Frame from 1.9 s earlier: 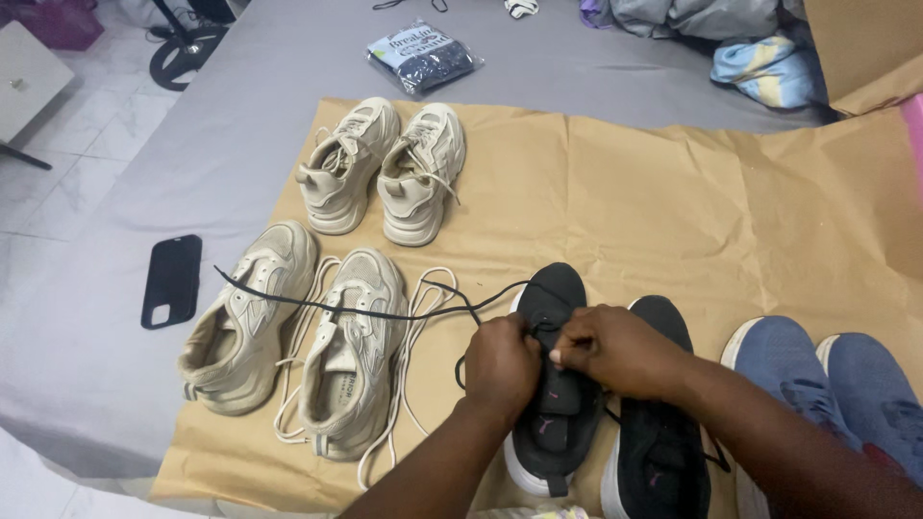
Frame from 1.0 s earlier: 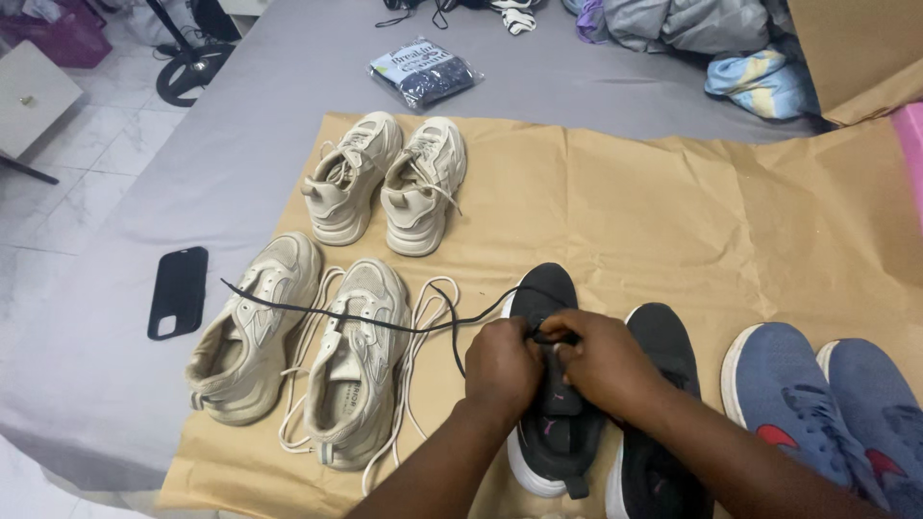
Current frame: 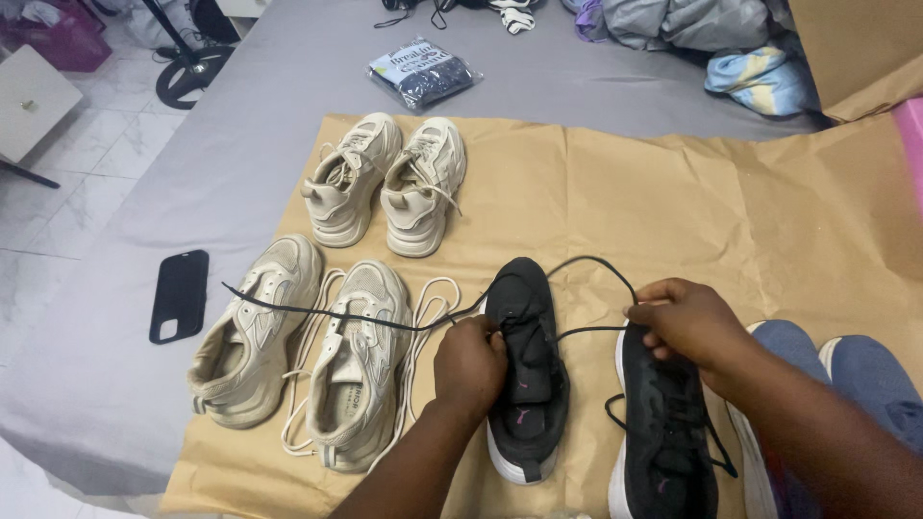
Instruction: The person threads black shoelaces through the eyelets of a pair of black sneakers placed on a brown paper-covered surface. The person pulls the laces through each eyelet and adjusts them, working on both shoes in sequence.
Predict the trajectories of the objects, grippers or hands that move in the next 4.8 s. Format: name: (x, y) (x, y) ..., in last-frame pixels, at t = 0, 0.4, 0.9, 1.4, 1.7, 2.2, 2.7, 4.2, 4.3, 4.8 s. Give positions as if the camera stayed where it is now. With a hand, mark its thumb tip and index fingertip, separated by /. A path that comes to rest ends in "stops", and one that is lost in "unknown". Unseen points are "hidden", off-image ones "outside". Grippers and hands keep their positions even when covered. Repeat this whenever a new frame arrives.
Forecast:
black sneaker: (525, 369) (530, 379) (530, 378) (525, 376) (536, 378) (537, 378) (534, 367) (549, 381) (548, 380) (532, 386)
black shoelace: (498, 300) (466, 315) (470, 324) (480, 326) (527, 342) (469, 326) (487, 305) (523, 324) (522, 317) (596, 294)
left hand: (499, 336)/(497, 329) (508, 341)/(505, 340) (506, 343)/(502, 343) (496, 340)/(493, 338) (505, 347)/(520, 313) (532, 346)/(534, 318) (507, 329)/(503, 325) (526, 338)/(526, 333) (526, 341)/(526, 337) (506, 346)/(501, 340)
right hand: (624, 310)/(630, 303) (522, 352)/(521, 325) (557, 373)/(555, 388) (563, 382)/(562, 399) (614, 383)/(621, 379) (551, 355)/(540, 314) (561, 351)/(561, 324) (567, 321)/(568, 323) (569, 316)/(578, 320) (653, 227)/(656, 234)

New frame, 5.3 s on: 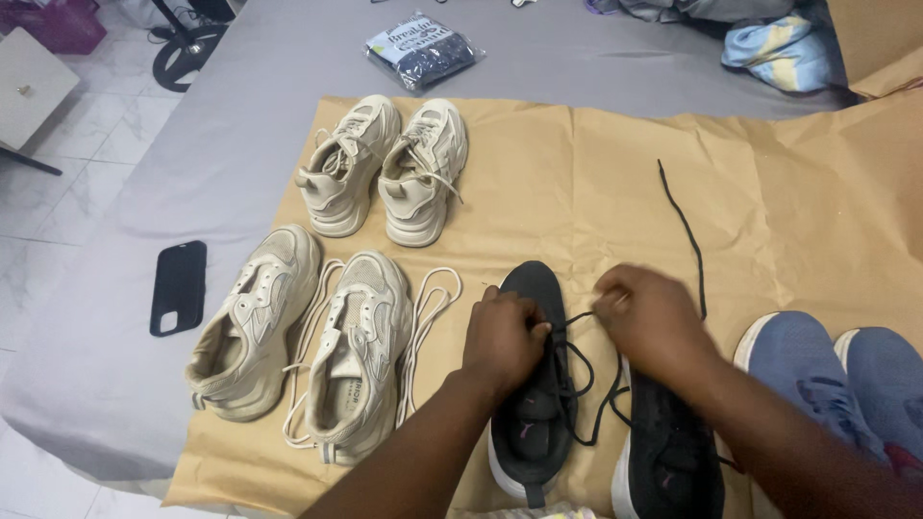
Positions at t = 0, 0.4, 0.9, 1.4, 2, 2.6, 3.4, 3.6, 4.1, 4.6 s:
black sneaker: (534, 382) (534, 382) (533, 379) (535, 370) (543, 376) (549, 373) (557, 383) stops
black shoelace: (588, 317) (619, 312) (637, 311) (626, 303) (610, 384) (522, 399) (564, 325) (589, 349) (588, 347) (522, 288)
left hand: (543, 328)/(536, 325) (544, 310)/(539, 312) (530, 287)/(527, 296) (548, 285)/(546, 299) (546, 300)/(544, 302) (551, 310)/(546, 310) (493, 275)/(490, 274) (584, 309)/(585, 299) (574, 348)/(571, 345) (463, 247)/(465, 248)
right hand: (598, 305)/(608, 294) (562, 370)/(580, 373) (562, 363)/(580, 299) (549, 427)/(580, 422) (556, 335)/(561, 325) (553, 340)/(559, 315) (589, 362)/(595, 364) stops

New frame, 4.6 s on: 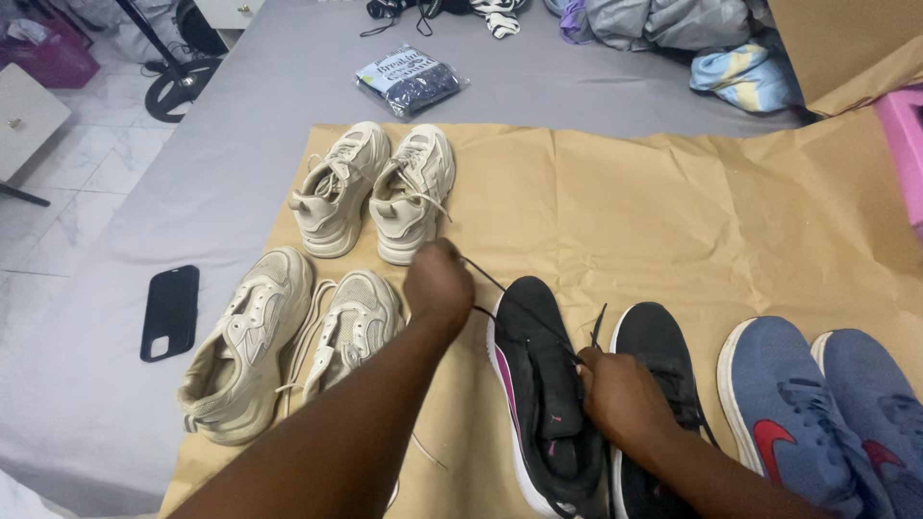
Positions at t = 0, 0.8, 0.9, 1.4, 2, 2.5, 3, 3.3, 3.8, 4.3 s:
black sneaker: (547, 392) (553, 392) (549, 392) (519, 400) (546, 403) (555, 405) stops
black shoelace: (512, 300) (479, 310) (451, 314) (436, 310) (443, 303) (458, 308) (464, 307) (457, 307) (474, 317) (486, 310)
left hand: (454, 262)/(456, 263) (539, 327)/(535, 320) (516, 306)/(510, 301) (339, 271)/(335, 282) (544, 332)/(559, 320) (546, 354)/(543, 338) (565, 338)/(557, 331) (548, 336)/(544, 349) (582, 354)/(572, 365) (579, 364)/(578, 375)
right hand: (580, 369)/(585, 372) (577, 368)/(579, 366) (577, 371)/(578, 365) (553, 375)/(554, 377) (570, 374)/(576, 379) (577, 378)/(582, 380) (587, 375)/(584, 369) (596, 368)/(592, 367) (575, 351)/(576, 353) (585, 354)/(584, 351)

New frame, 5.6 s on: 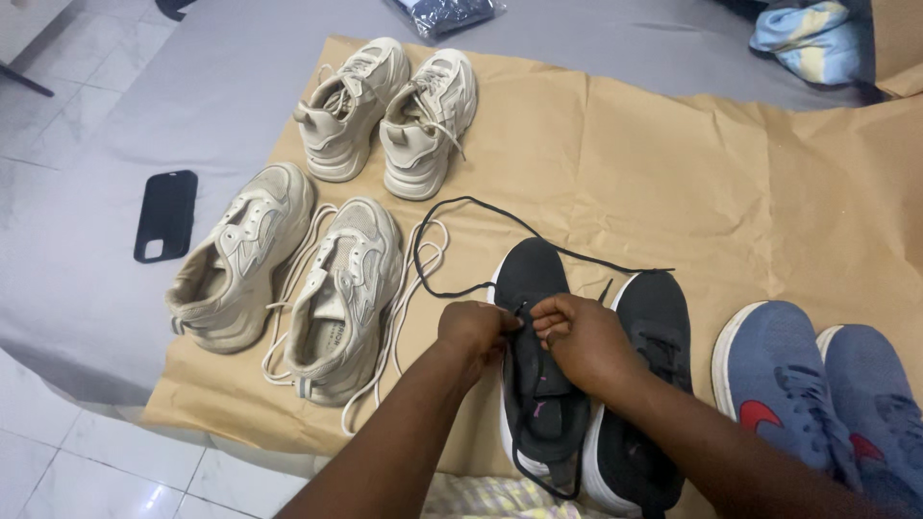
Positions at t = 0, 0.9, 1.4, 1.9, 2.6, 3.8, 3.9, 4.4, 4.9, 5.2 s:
black sneaker: (539, 363) (529, 345) (529, 350) (540, 357) (527, 348) (526, 358) (526, 358) (526, 358) (534, 319) (510, 326)
black shoelace: (483, 238) (391, 187) (440, 219) (454, 240) (410, 215) (355, 211) (392, 274) (628, 368) (661, 276) (612, 313)
left hand: (518, 317)/(509, 320) (240, 71)/(250, 75) (476, 255)/(482, 243) (462, 203)/(449, 213) (414, 215)/(407, 229) outside (295, 63)/(312, 105) (620, 290)/(628, 317) (532, 321)/(495, 301) (486, 325)/(478, 320)
right hand: (550, 333)/(534, 314) (555, 341)/(524, 310) (549, 348)/(524, 315) (523, 362)/(526, 323) (565, 345)/(583, 303) (552, 431)/(558, 467) (577, 406)/(561, 434) (622, 323)/(593, 334) (683, 249)/(664, 259) (606, 269)/(600, 281)

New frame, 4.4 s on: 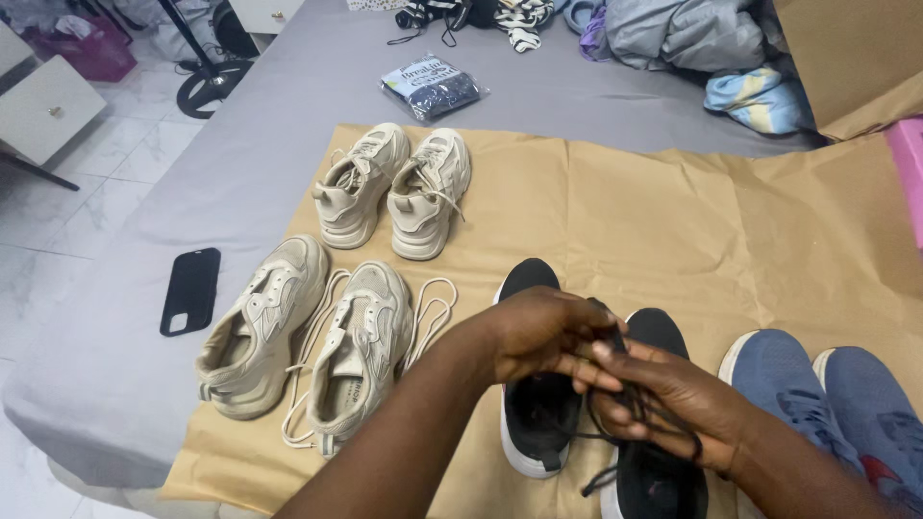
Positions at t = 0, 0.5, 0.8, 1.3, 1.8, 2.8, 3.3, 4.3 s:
black sneaker: (537, 381) (537, 355) (516, 365) (507, 372) (537, 371) stops
black sneaker: (658, 418) (658, 418) (658, 418) (658, 418) (712, 427) (741, 452) (736, 444) (754, 443)
black shoelace: (627, 389) (647, 304) (610, 346) (562, 357) (602, 358) stops
blue sneaker with red swoosh: (782, 396) (782, 396) (782, 396) (782, 396) (782, 396) (808, 452) (820, 462) outside
blue sneaker with red swoosh: (870, 421) (870, 421) (870, 421) (870, 421) (870, 421) outside outside outside
left hand: (604, 312)/(615, 336) (536, 359)/(499, 344) (493, 366)/(486, 364) (504, 374)/(481, 351) (668, 409)/(692, 367) (706, 509)/(657, 444) (697, 479)/(646, 430) (684, 439)/(654, 422)
right hand: (610, 342)/(589, 356) (657, 277)/(643, 287) (597, 304)/(593, 316) (567, 351)/(576, 333) (690, 422)/(711, 390) (867, 480)/outside (870, 517)/outside outside

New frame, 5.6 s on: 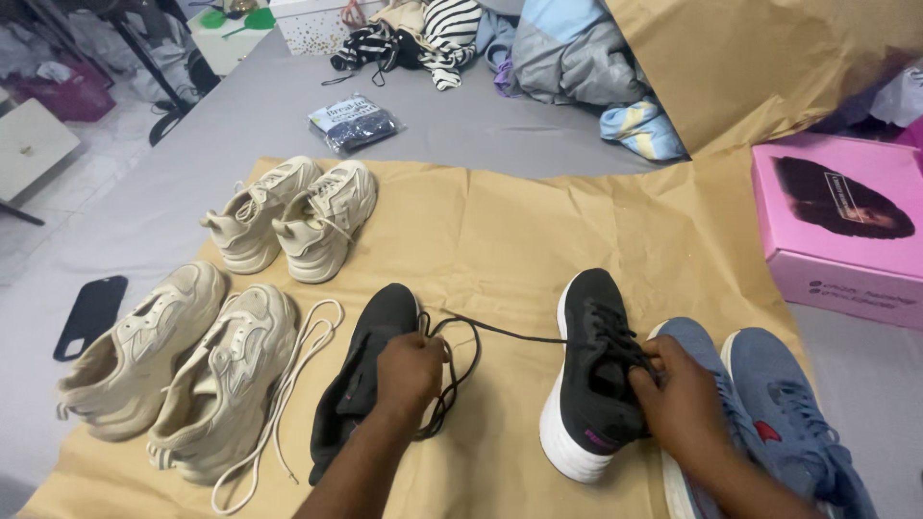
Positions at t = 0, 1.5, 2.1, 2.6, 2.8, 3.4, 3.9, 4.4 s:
black sneaker: (594, 375) (556, 398) (553, 404) (552, 406) (543, 395) (537, 375) (539, 381) (544, 321)
black shoelace: (577, 340) (555, 375) (542, 387) (543, 385) (537, 380) (536, 361) (545, 366) (551, 319)
left hand: (436, 343)/(438, 352) (544, 398)/(532, 387) (530, 426)/(517, 404) (562, 440)/(505, 421) (547, 428)/(511, 423) (525, 406)/(514, 401) (537, 405)/(507, 395) (530, 362)/(503, 330)
right hand: (634, 370)/(641, 350) (577, 408)/(572, 384) (552, 412)/(555, 390) (555, 408)/(561, 404) (545, 412)/(549, 406) (543, 389)/(546, 391) (544, 397)/(556, 409) (563, 343)/(566, 372)

